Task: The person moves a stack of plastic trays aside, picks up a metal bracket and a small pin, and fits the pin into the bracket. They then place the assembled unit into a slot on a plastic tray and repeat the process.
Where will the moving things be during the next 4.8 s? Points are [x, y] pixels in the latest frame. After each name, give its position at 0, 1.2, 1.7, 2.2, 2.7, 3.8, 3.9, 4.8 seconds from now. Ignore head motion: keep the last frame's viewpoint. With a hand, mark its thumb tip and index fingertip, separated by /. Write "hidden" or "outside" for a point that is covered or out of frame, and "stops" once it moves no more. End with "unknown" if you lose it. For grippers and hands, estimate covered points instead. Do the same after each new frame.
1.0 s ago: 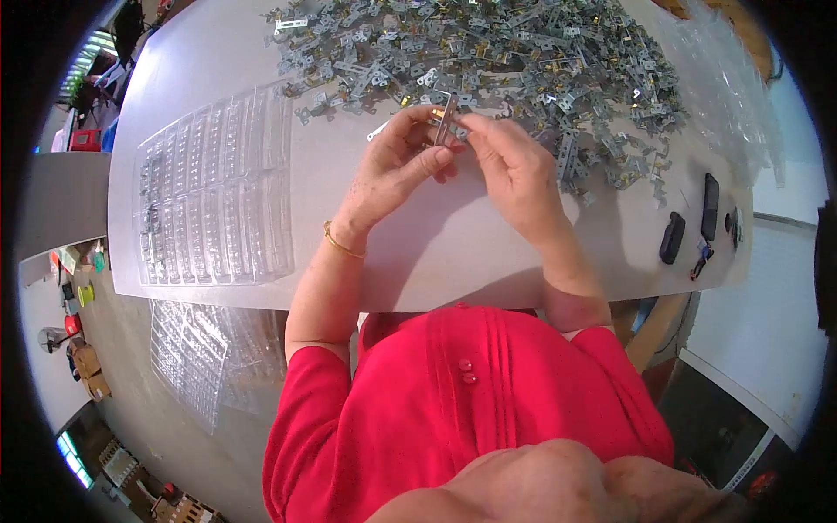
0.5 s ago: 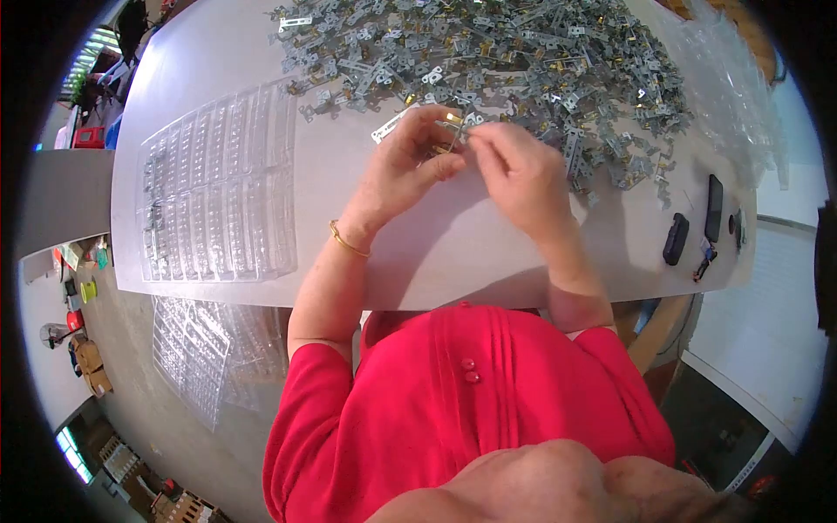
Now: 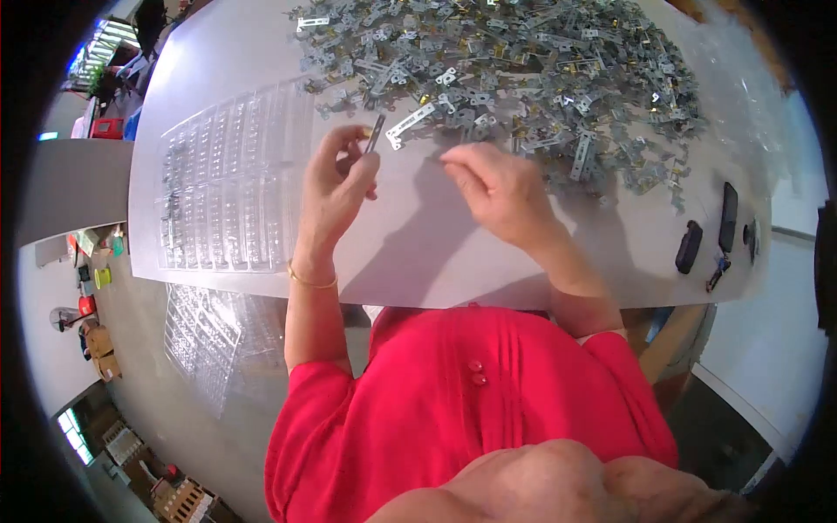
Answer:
grey metal bracket with brass fitting: [371, 139] [324, 166] [155, 227] [166, 224] hidden [174, 225] stops
grey metal bracket with brass fitting: [411, 123] [411, 123] [411, 123] [411, 123] [411, 123] [428, 129] [434, 129] [444, 141]
thin metal pin: [441, 160] [395, 209] [392, 209] [391, 207] [390, 209] [469, 127] [465, 131] [454, 137]
left hand: [374, 157]/[367, 134] [335, 180]/[328, 178] [164, 232]/[163, 233] [176, 229]/[175, 232] [181, 208]/[178, 210] [422, 121]/[441, 131] [429, 123]/[446, 136] [447, 153]/[444, 145]
right hand: [453, 168]/[454, 160] [410, 212]/[404, 205] [407, 211]/[401, 204] [405, 209]/[401, 202] [408, 211]/[403, 205] [474, 141]/[475, 132] [471, 142]/[472, 135] [466, 140]/[469, 134]

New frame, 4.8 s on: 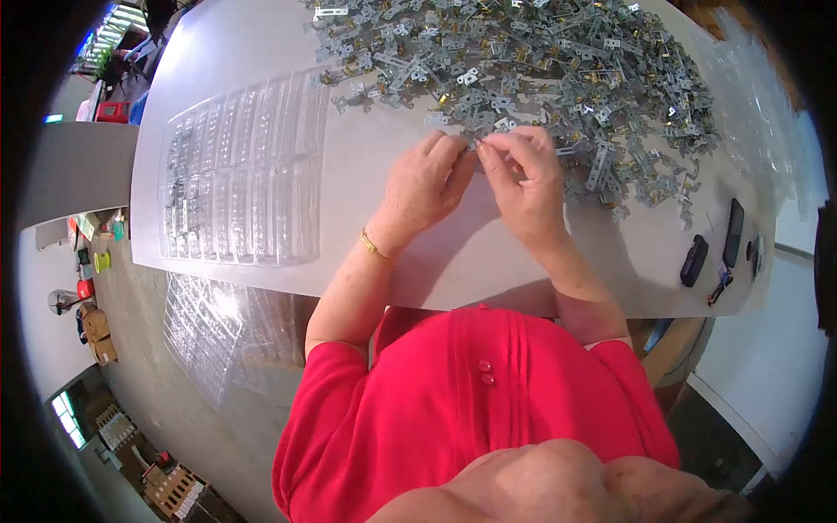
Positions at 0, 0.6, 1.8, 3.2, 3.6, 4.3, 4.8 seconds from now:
grey metal bracket with brass fitting: [466, 144] [450, 133] [472, 165] [452, 151] [454, 147] [472, 158] [455, 144]
thin metal pin: [477, 141] [481, 138] [510, 136] [473, 150] [477, 149] [485, 147] [479, 141]
left hand: [467, 156]/[466, 148] [441, 129]/[457, 143] [471, 171]/[467, 176] [453, 140]/[463, 159] [455, 142]/[459, 159] [480, 171]/[466, 168] [444, 135]/[454, 159]
right hand: [490, 145]/[493, 138] [484, 151]/[485, 150] [501, 151]/[501, 146] [479, 163]/[481, 161] [482, 160]/[489, 153] [490, 153]/[494, 145] [483, 155]/[483, 153]

